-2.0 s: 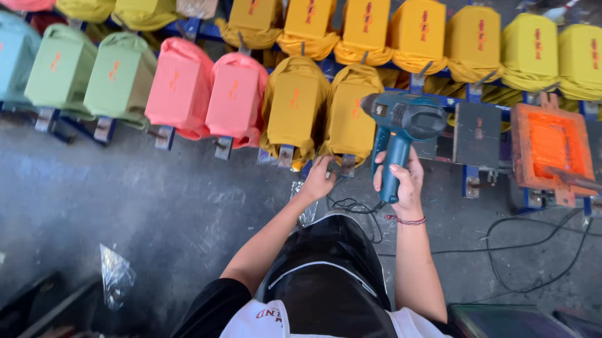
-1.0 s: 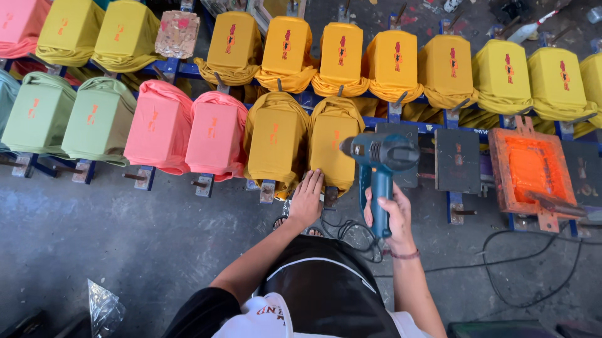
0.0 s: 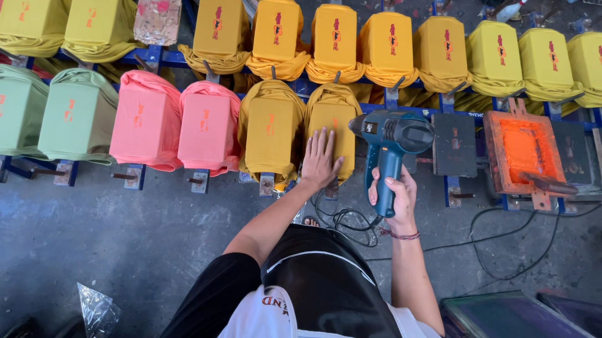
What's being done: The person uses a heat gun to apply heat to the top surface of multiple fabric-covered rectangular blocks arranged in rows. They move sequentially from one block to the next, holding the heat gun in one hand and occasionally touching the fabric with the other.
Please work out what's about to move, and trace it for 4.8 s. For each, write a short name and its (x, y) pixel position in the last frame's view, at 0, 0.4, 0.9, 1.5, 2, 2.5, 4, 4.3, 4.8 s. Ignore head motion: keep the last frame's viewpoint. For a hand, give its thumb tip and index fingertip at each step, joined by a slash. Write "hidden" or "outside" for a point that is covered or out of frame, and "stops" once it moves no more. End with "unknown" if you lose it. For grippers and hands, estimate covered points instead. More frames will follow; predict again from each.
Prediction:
teal corded heat gun: (391, 142) (379, 149) (377, 147) (374, 150) (371, 150) (371, 152) (260, 126) (261, 134) (262, 134)
left hand: (343, 158)/(334, 133) (328, 177)/(322, 159) (320, 189)/(326, 183) (314, 196)/(323, 190) (363, 180)/(355, 153) (363, 181)/(359, 158) (247, 169)/(238, 144) (247, 169)/(236, 144) (255, 156)/(255, 141)
right hand: (385, 178)/(383, 167) (376, 184)/(370, 171) (373, 180)/(370, 171) (371, 186)/(368, 174) (367, 183)/(362, 172) (362, 183)/(358, 173) (251, 160)/(254, 152) (253, 169)/(256, 160) (254, 167)/(257, 158)

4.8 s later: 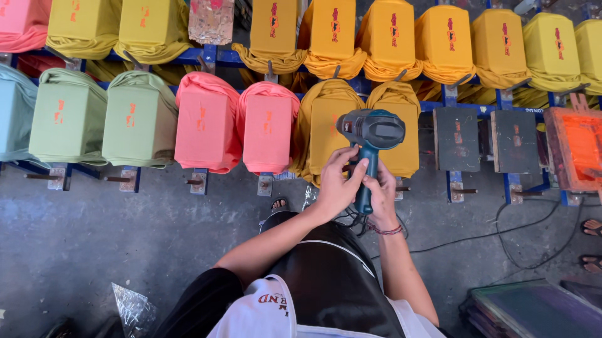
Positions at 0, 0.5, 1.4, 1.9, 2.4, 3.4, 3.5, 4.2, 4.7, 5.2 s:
teal corded heat gun: (371, 141) (377, 141) (376, 130) (377, 128) (377, 128) (407, 136) (405, 135) (278, 126) (265, 141) (273, 142)
left hand: (367, 163)/(359, 147) (365, 165)/(361, 148) (328, 168)/(313, 142) (327, 168)/(312, 142) (326, 167)/(311, 141) (343, 153)/(336, 126) (343, 153)/(336, 126) (255, 157)/(244, 134) stops
right hand: (363, 174)/(361, 165) (366, 177)/(362, 166) (369, 168)/(366, 159) (370, 165)/(367, 158) (369, 166)/(366, 156) (399, 171)/(396, 161) (398, 172)/(396, 161) (276, 164)/(276, 159) (256, 178)/(259, 170) (268, 176)/(270, 167)

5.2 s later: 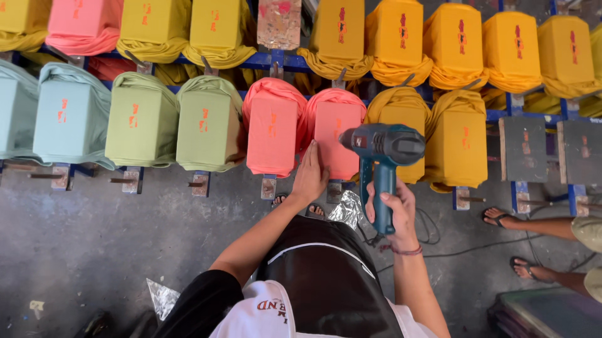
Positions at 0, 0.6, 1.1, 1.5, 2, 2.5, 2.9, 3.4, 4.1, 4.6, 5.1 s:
teal corded heat gun: (384, 155) (383, 155) (384, 153) (406, 139) (378, 136) (381, 144) (377, 154) (400, 146) (311, 146) (286, 143) (280, 135)
left hand: (328, 166)/(316, 141) (325, 169)/(314, 144) (322, 166)/(310, 142) (339, 160)/(334, 133) (332, 169)/(323, 148) (331, 191)/(316, 200) (323, 217)/(322, 222) (348, 239)/(339, 241) (97, 253)/(97, 279) (86, 240)/(62, 259) (242, 199)/(248, 186)
right hand: (380, 189)/(376, 179) (383, 191)/(377, 182) (382, 191)/(378, 182) (396, 174)/(394, 160) (374, 174)/(371, 164) (376, 182)/(372, 173) (374, 191)/(370, 182) (387, 190)/(383, 176) (308, 197)/(306, 179) (283, 198)/(284, 174) (278, 187)/(279, 164)

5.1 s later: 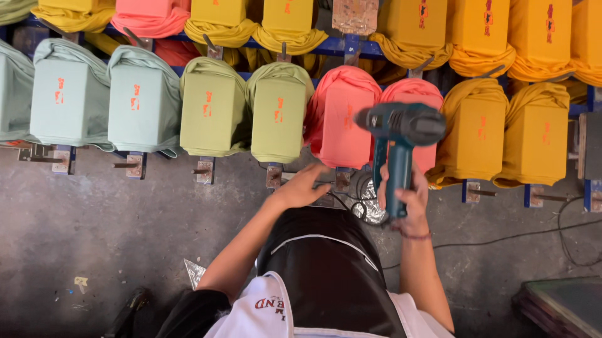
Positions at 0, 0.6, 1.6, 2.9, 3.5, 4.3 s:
teal corded heat gun: (401, 135) (417, 144) (407, 134) (406, 144) (458, 150) (295, 138)
left hand: (331, 195)/(330, 181) (333, 131)/(321, 115) (325, 148)/(320, 137) (341, 154)/(326, 130) (360, 149)/(351, 122) (252, 150)/(240, 130)
right hand: (400, 190)/(395, 165) (414, 203)/(408, 175) (402, 189)/(397, 156) (400, 198)/(394, 166) (438, 199)/(440, 172) (294, 193)/(291, 164)

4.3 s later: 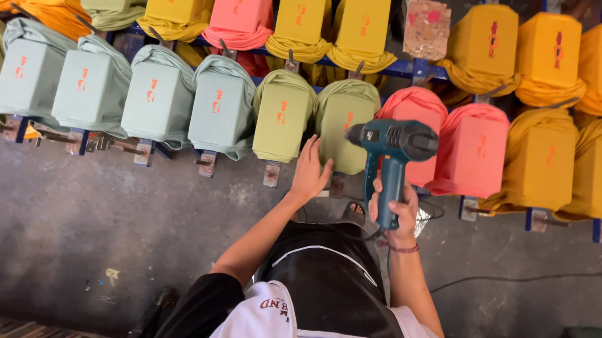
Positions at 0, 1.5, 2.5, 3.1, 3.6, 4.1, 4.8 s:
teal corded heat gun: (393, 151) (393, 123) (391, 124) (428, 138) (299, 120) (277, 118) (281, 105)
left hand: (329, 159)/(320, 140) (328, 167)/(323, 142) (333, 160)/(325, 140) (350, 154)/(342, 126) (248, 139)/(247, 140) (241, 133)/(232, 138) (251, 154)/(247, 134)
right hand: (389, 204)/(384, 176) (383, 177)/(382, 148) (380, 179)/(378, 148) (411, 192)/(413, 163) (302, 174)/(299, 147) (266, 170)/(272, 147) (270, 157)/(276, 133)

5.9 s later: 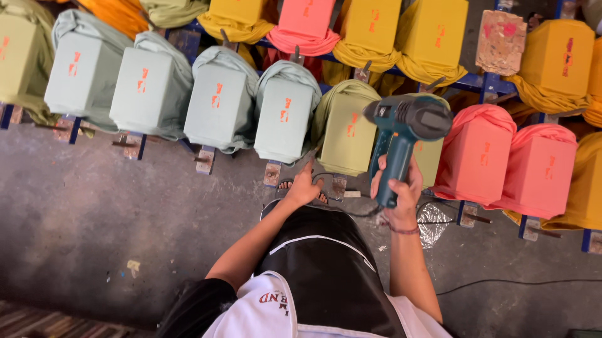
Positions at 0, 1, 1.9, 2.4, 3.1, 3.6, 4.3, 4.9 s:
teal corded heat gun: (404, 128) (280, 114) (290, 106) (314, 111) (286, 108) (212, 124) (168, 122) (174, 121)
left hand: (318, 180)/(310, 160) (259, 146)/(253, 121) (271, 135)/(254, 105) (279, 139)/(267, 107) (261, 147)/(252, 126) (176, 124)/(169, 106) (186, 135)/(171, 102) (185, 135)/(163, 97)
right hand: (390, 184)/(390, 157) (268, 168)/(275, 142) (279, 162)/(285, 139) (300, 164)/(306, 141) (280, 166)/(283, 143) (208, 186)/(215, 143) (154, 176)/(171, 138) (159, 177)/(177, 137)

